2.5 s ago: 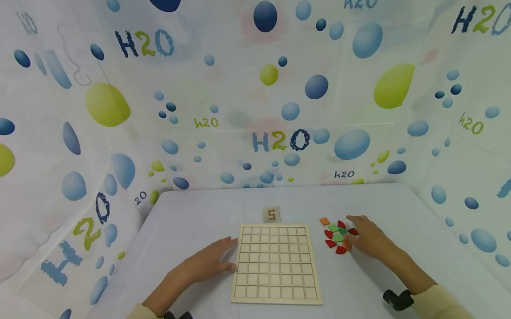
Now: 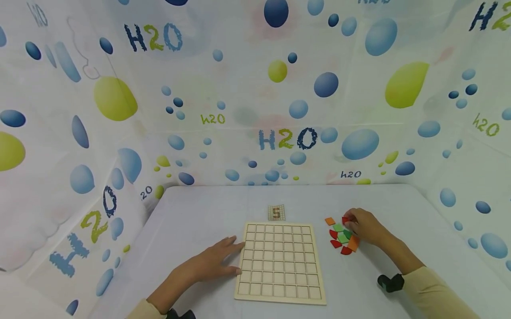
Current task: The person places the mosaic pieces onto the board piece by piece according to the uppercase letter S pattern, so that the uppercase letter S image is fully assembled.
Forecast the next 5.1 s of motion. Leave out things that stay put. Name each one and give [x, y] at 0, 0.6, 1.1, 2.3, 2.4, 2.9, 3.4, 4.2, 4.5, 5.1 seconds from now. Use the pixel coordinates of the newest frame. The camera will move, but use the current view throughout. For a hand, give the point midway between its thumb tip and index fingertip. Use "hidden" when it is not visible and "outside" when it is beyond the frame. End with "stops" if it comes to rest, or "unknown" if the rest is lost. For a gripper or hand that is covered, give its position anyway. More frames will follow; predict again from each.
red quarter-circle mosaic piece: [346, 220] [323, 218] [301, 228] [286, 237] stops
right hand: [338, 223] [316, 221] [294, 230] [281, 241] [280, 241] [289, 229] [319, 216] [321, 220] stops

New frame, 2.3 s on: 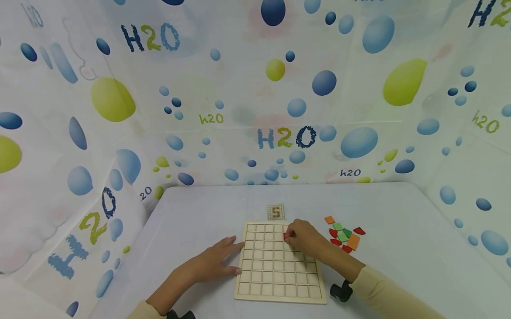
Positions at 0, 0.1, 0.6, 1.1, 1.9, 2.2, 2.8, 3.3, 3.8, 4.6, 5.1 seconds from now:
orange square mosaic piece: [330, 220] [330, 220] [330, 220] [330, 220] [329, 218] [328, 218] [328, 218] [321, 217] [305, 220] [281, 228] [278, 234]
right hand: [280, 241] [280, 241] [289, 229] [318, 215] [320, 219] [320, 219] [319, 219] [312, 216] [296, 219] [272, 232] [269, 236]

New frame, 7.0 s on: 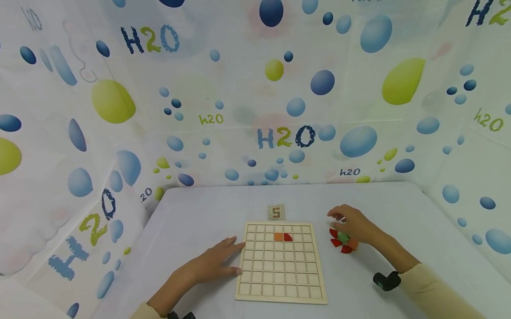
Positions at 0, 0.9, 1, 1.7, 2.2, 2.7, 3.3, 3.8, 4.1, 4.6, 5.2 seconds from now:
red quarter-circle mosaic piece: [334, 233] [332, 231] [332, 231] [330, 231] [330, 232] [329, 232] [321, 228] [293, 221] [275, 228] [268, 234] [268, 237]
right hand: [322, 223] [324, 234] [324, 234] [320, 233] [321, 235] [321, 234] [315, 230] [286, 225] [269, 231] [262, 236] [262, 239]

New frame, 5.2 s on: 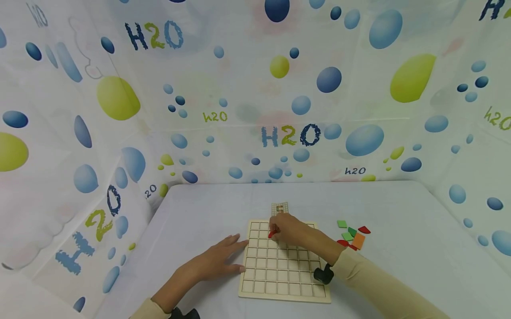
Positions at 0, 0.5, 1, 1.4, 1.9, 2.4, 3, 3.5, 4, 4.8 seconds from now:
light green square mosaic piece: [342, 223] [342, 223] [342, 223] [342, 223] [342, 223] [342, 223] [342, 224] [341, 223] [330, 222] [295, 227]
right hand: [266, 237] [267, 237] [268, 237] [271, 235] [313, 213] [334, 220] [333, 225] [332, 225] [321, 223] [286, 228]

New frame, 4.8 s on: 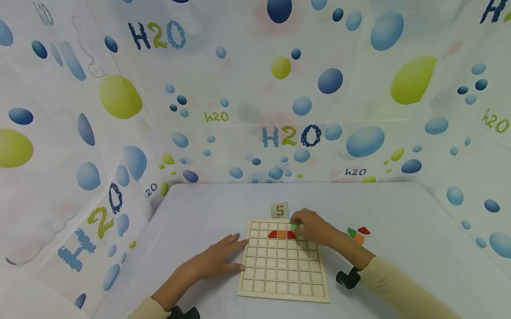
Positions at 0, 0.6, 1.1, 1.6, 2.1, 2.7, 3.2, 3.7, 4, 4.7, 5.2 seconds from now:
light green square mosaic piece: [295, 227] [275, 240] stops
dark green quarter-circle mosaic piece: [352, 232] [352, 232] [352, 232] [352, 232] [352, 232] [352, 232] [352, 230] [349, 228] [348, 228] [342, 224] [308, 234]
right hand: [285, 228] [265, 242] [264, 246] [265, 247] [272, 235] [326, 215] [345, 232] [340, 230] [340, 231] [334, 228] [299, 236]

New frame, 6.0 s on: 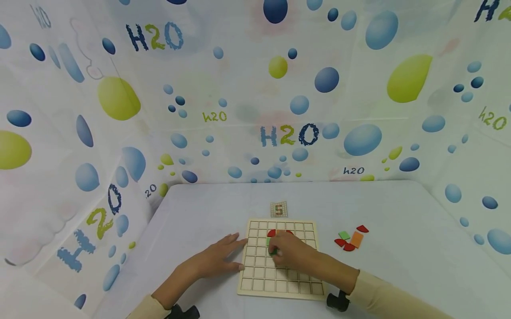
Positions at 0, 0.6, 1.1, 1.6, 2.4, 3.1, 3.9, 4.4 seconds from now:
right hand: [266, 257] [263, 255] [264, 255] [265, 254] [329, 228] [352, 238] stops

